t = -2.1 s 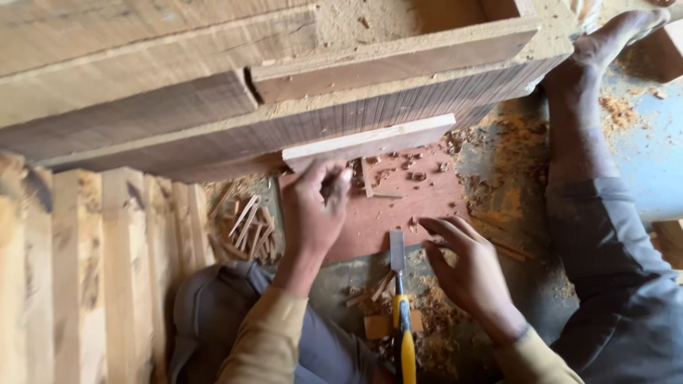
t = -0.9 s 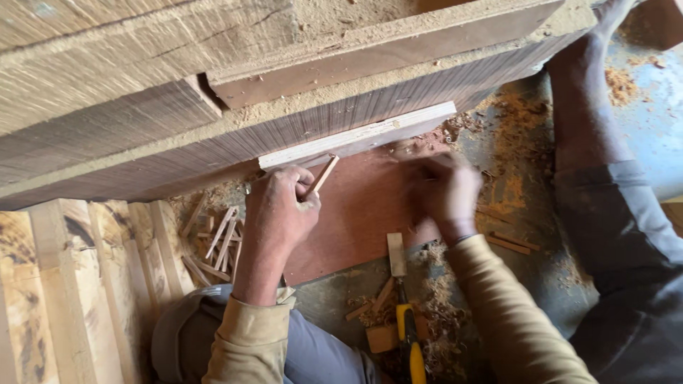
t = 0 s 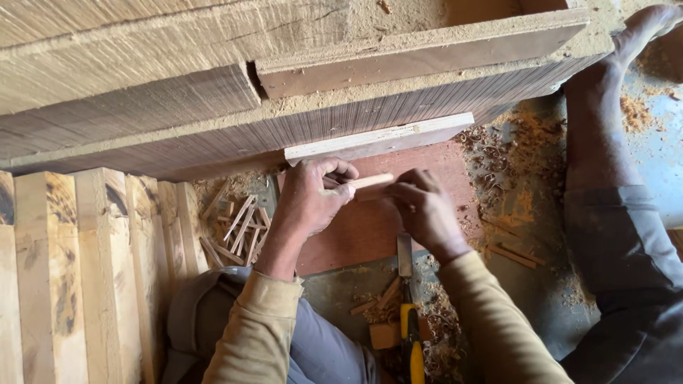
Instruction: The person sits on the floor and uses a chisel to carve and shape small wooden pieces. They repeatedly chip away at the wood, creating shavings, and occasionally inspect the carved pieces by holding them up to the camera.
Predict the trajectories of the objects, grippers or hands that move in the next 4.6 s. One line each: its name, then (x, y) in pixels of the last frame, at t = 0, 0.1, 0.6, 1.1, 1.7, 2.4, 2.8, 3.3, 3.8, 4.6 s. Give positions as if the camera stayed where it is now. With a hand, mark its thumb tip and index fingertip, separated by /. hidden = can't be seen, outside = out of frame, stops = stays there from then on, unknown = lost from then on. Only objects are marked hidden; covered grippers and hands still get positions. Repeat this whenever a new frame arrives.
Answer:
yellow-handled chisel: (409, 309) (409, 309) (409, 309) (409, 309) (408, 307) (412, 264) (433, 255) (414, 257) (400, 259) (392, 256)
small thin wooden stick: (366, 182) (368, 180) (377, 181) (380, 172) (372, 175) stops
left hand: (352, 187)/(354, 176) (351, 187)/(355, 177) (359, 173)/(366, 159) (364, 193)/(353, 171) (386, 201)/(358, 182) (379, 200)/(353, 176) (385, 199)/(354, 175) (383, 199)/(343, 166) (381, 197)/(340, 162) (376, 196)/(339, 165)
right hand: (394, 196)/(390, 185) (393, 200)/(389, 177) (383, 196)/(384, 186) (417, 179)/(418, 174) (409, 341)/(420, 308) (420, 291)/(420, 252) (420, 306)/(428, 271) (415, 290)/(425, 240) (403, 284)/(408, 244) (392, 274)/(397, 240)

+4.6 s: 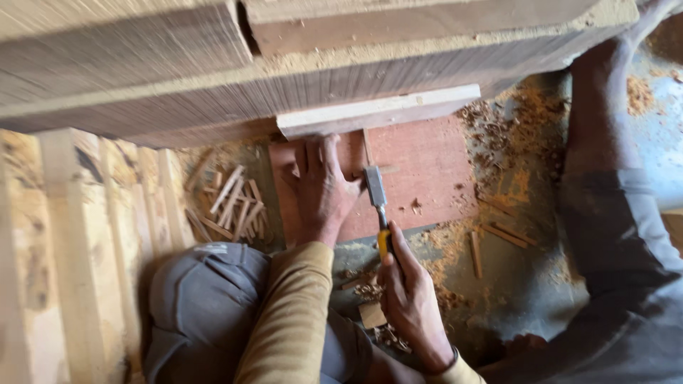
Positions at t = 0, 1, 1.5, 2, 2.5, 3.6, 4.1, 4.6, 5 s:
yellow-handled chisel: (385, 236) (383, 226) (382, 231) (376, 232) (391, 235) (387, 237) (376, 206) (439, 205) (403, 243)
left hand: (372, 174)/(334, 140) (372, 163)/(328, 127) (371, 173)/(327, 133) (370, 166)/(330, 128) (373, 176)/(327, 131) (374, 167)/(327, 129) (375, 180)/(329, 135) stops
right hand: (385, 254)/(391, 219) (385, 253)/(389, 218) (387, 248)/(390, 214) (382, 241)/(386, 208) (392, 259)/(404, 228) (388, 246)/(396, 219) (382, 233)/(390, 205) (447, 232)/(442, 201) (414, 267)/(415, 235)

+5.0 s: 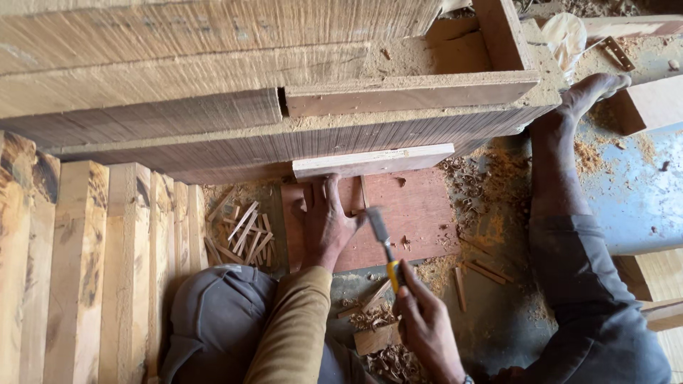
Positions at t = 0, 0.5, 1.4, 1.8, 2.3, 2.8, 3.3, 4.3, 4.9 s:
yellow-handled chisel: (394, 268) (384, 259) (386, 260) (384, 243) (383, 241) (426, 254) (418, 253) (387, 268) (368, 252)
left hand: (373, 214)/(333, 176) (371, 212)/(333, 177) (371, 213)/(333, 177) (369, 213)/(333, 175) (371, 214)/(331, 176) (365, 213)/(354, 191) (372, 215)/(349, 206) (362, 215)/(342, 187) (354, 211)/(338, 180)
right hand: (403, 290)/(405, 263) (391, 270)/(393, 245) (394, 276)/(394, 251) (391, 262)/(392, 241) (389, 257)/(390, 235) (437, 273)/(430, 248) (428, 273)/(425, 249) (391, 293)/(399, 261) (372, 274)/(379, 241)

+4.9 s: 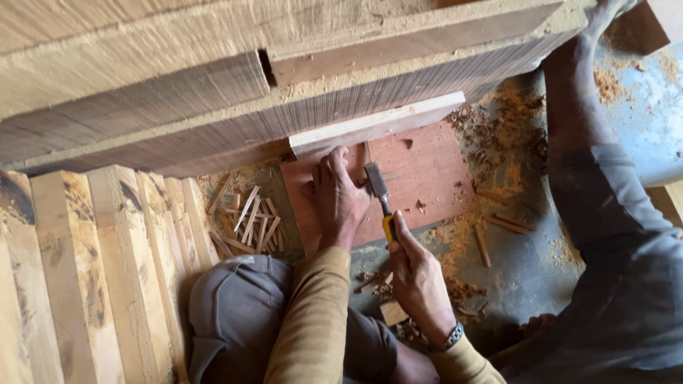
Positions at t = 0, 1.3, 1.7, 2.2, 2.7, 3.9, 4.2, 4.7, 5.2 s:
yellow-handled chisel: (390, 223) (386, 218) (387, 213) (381, 197) (443, 221) (396, 228) (400, 233) (392, 204) (400, 216)
left hand: (366, 181)/(344, 151) (367, 181)/(344, 150) (364, 179)/(344, 149) (370, 179)/(346, 150) (371, 174)/(360, 170) (376, 179)/(352, 159) (378, 178)/(351, 157) stops
right hand: (397, 245)/(399, 210) (392, 236)/(396, 202) (391, 234)/(397, 199) (385, 216)/(390, 185) (453, 243)/(448, 216) (404, 247)/(406, 218) (408, 247)/(412, 218) (401, 223)/(404, 197) (404, 230)/(405, 202)

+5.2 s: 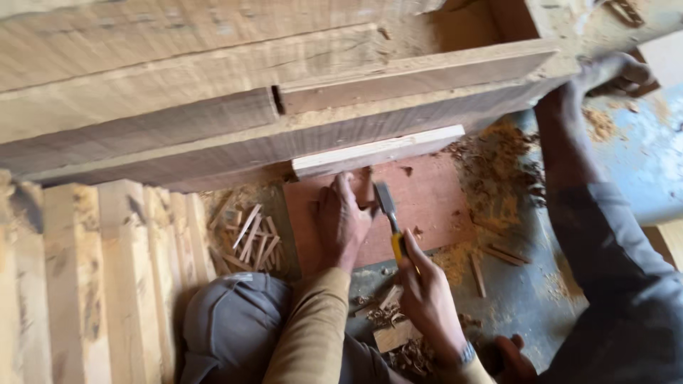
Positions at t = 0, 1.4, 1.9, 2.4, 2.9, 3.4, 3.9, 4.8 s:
yellow-handled chisel: (398, 240) (411, 261) (400, 259) (397, 254) (395, 246) (394, 242) (391, 250) (428, 226)
left hand: (380, 201)/(350, 175) (381, 206)/(355, 192) (378, 203)/(350, 172) (379, 202)/(352, 173) (380, 202)/(351, 172) (380, 199)/(352, 172) (372, 196)/(347, 166) (385, 205)/(346, 159)
right hand: (402, 254)/(403, 226) (419, 283)/(422, 251) (407, 280)/(410, 246) (405, 275)/(407, 244) (403, 274)/(406, 240) (403, 269)/(404, 236) (398, 265)/(402, 232) (438, 252)/(440, 219)

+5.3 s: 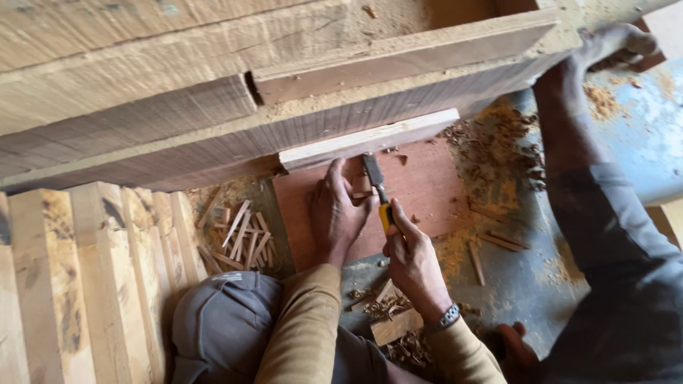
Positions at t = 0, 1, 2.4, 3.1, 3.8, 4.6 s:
yellow-handled chisel: (386, 211) (419, 252) (401, 256) (394, 261) (391, 258) (390, 253)
left hand: (375, 200)/(341, 160) (371, 200)/(352, 192) (369, 200)/(341, 163) (366, 201)/(336, 162) stops
right hand: (394, 234)/(397, 203) (430, 272)/(431, 241) (408, 278)/(413, 245) (400, 280)/(401, 247) (396, 280)/(399, 246) (396, 274)/(399, 243)

